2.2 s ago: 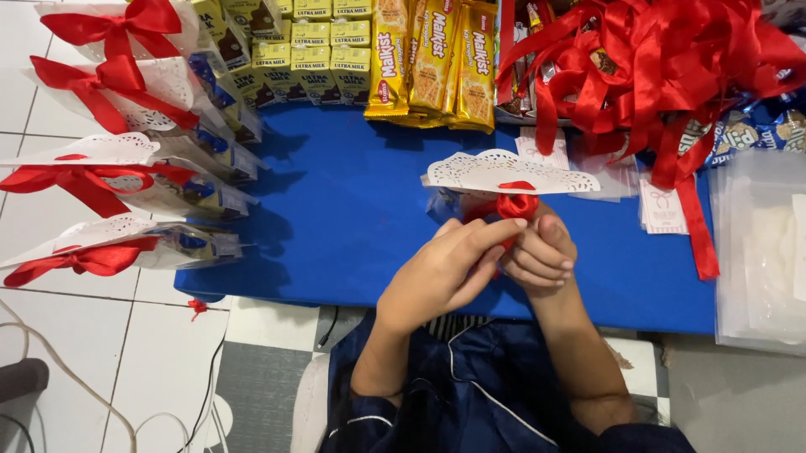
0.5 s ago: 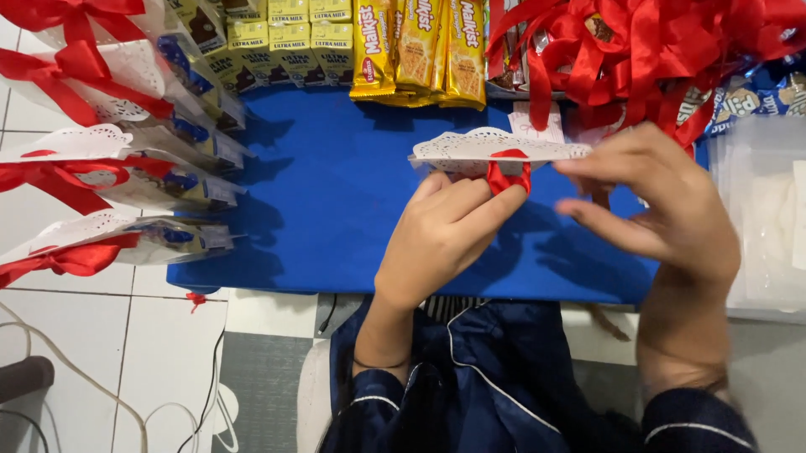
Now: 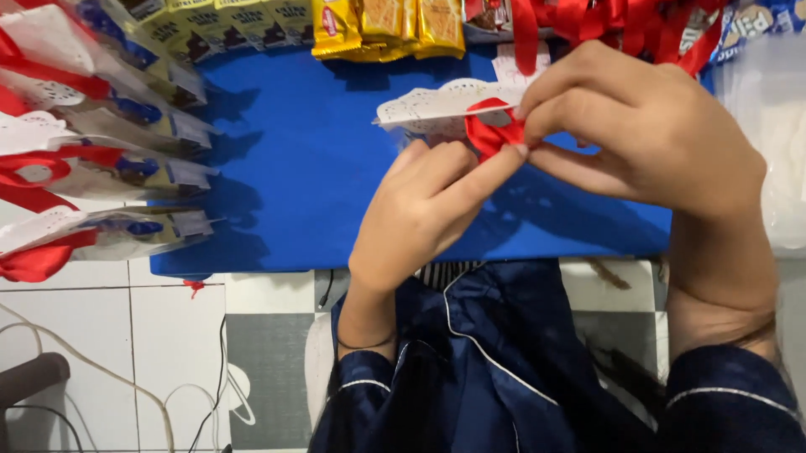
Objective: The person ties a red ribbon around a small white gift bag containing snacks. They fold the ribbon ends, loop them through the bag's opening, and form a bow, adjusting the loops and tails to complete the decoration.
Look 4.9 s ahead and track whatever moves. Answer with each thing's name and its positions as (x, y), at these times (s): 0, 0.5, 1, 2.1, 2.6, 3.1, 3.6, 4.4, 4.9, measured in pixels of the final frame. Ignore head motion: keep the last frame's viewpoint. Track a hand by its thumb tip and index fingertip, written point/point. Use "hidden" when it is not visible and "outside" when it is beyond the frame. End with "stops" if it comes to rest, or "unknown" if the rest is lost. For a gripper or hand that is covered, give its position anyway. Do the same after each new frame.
clear snack gift bag with white doily top: (463, 111) (464, 106) (471, 100) (469, 99) (462, 99) (461, 105) (469, 112) (474, 120) (475, 127)
red satin ribbon: (496, 131) (502, 125) (497, 124) (495, 133) (497, 127) (513, 108) (528, 107) (528, 127) (525, 130)
left hand: (485, 172)/(514, 150) (486, 160)/(503, 120) (487, 159)/(496, 135) (465, 157)/(502, 127) (456, 166)/(452, 136) (449, 169)/(457, 159) (438, 189)/(448, 192) (409, 180)/(418, 184) (395, 175)/(405, 171)
right hand: (524, 137)/(531, 125) (537, 155)/(538, 151) (517, 187)/(519, 146) (535, 182)/(525, 178) (538, 161)/(582, 112) (579, 113)/outside (619, 46)/(653, 53) (697, 115)/(697, 99) (699, 102)/(702, 88)

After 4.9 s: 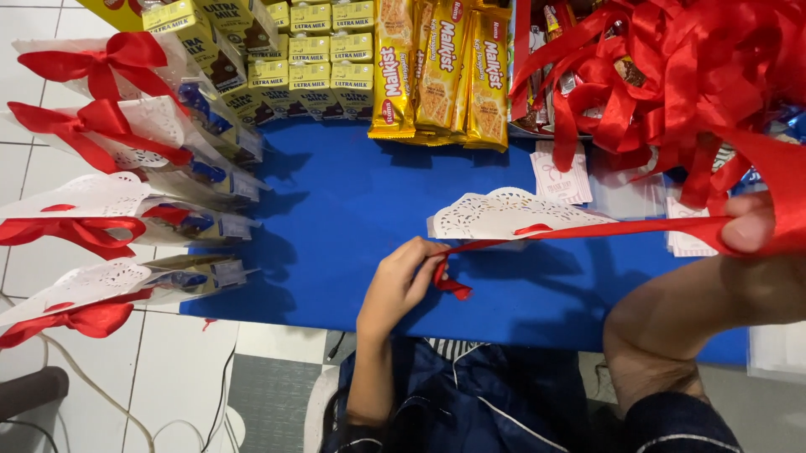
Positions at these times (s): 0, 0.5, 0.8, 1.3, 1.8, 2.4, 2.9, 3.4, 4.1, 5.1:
clear snack gift bag with white doily top: (516, 220) (521, 216) (514, 210) (514, 206) (514, 206) (514, 206) (518, 212) (517, 206) (515, 204) (518, 197)
red satin ribbon: (567, 233) (564, 222) (543, 201) (520, 202) (518, 222) (523, 232) (531, 236) (530, 231) (518, 225) (518, 249)
left hand: (435, 257)/(445, 252) (432, 257)/(444, 256) (439, 271)/(441, 274) (462, 293)/(475, 271) (485, 318)/(505, 293) (480, 346)/(485, 283) (506, 304)/(527, 237) (497, 284)/(525, 230) (492, 269)/(515, 233) (476, 252)/(520, 222)
right hand: (742, 233)/(744, 218) (730, 163)/(770, 143) (603, 81)/(611, 51) (582, 177)/(565, 143) (557, 299)/(523, 269) (525, 275)/(526, 273) (533, 273)/(534, 273) (607, 268)/(601, 239) (519, 235)/(529, 215) (500, 338)/(496, 318)

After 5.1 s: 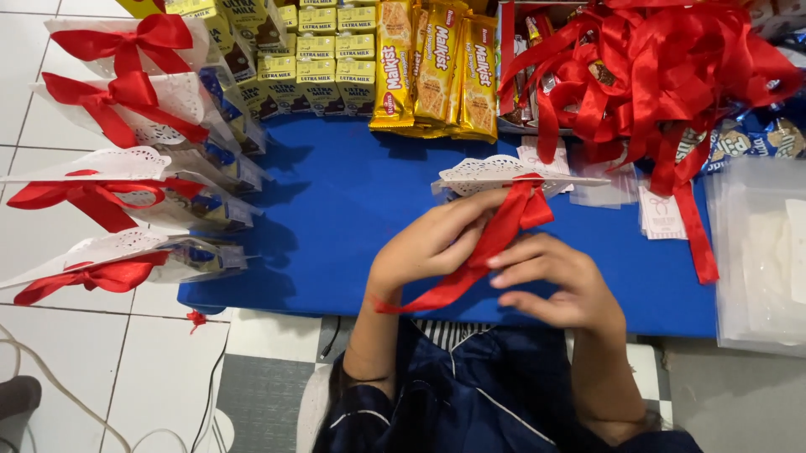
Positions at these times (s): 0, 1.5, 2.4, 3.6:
red satin ribbon: (514, 216) (522, 201) stops
left hand: (477, 222)/(516, 191) (500, 229)/(524, 198) (485, 221)/(522, 203) (502, 214)/(509, 211)
right hand: (499, 301)/(495, 282) (543, 202)/(545, 191) (532, 220)/(536, 238) (535, 223)/(542, 218)

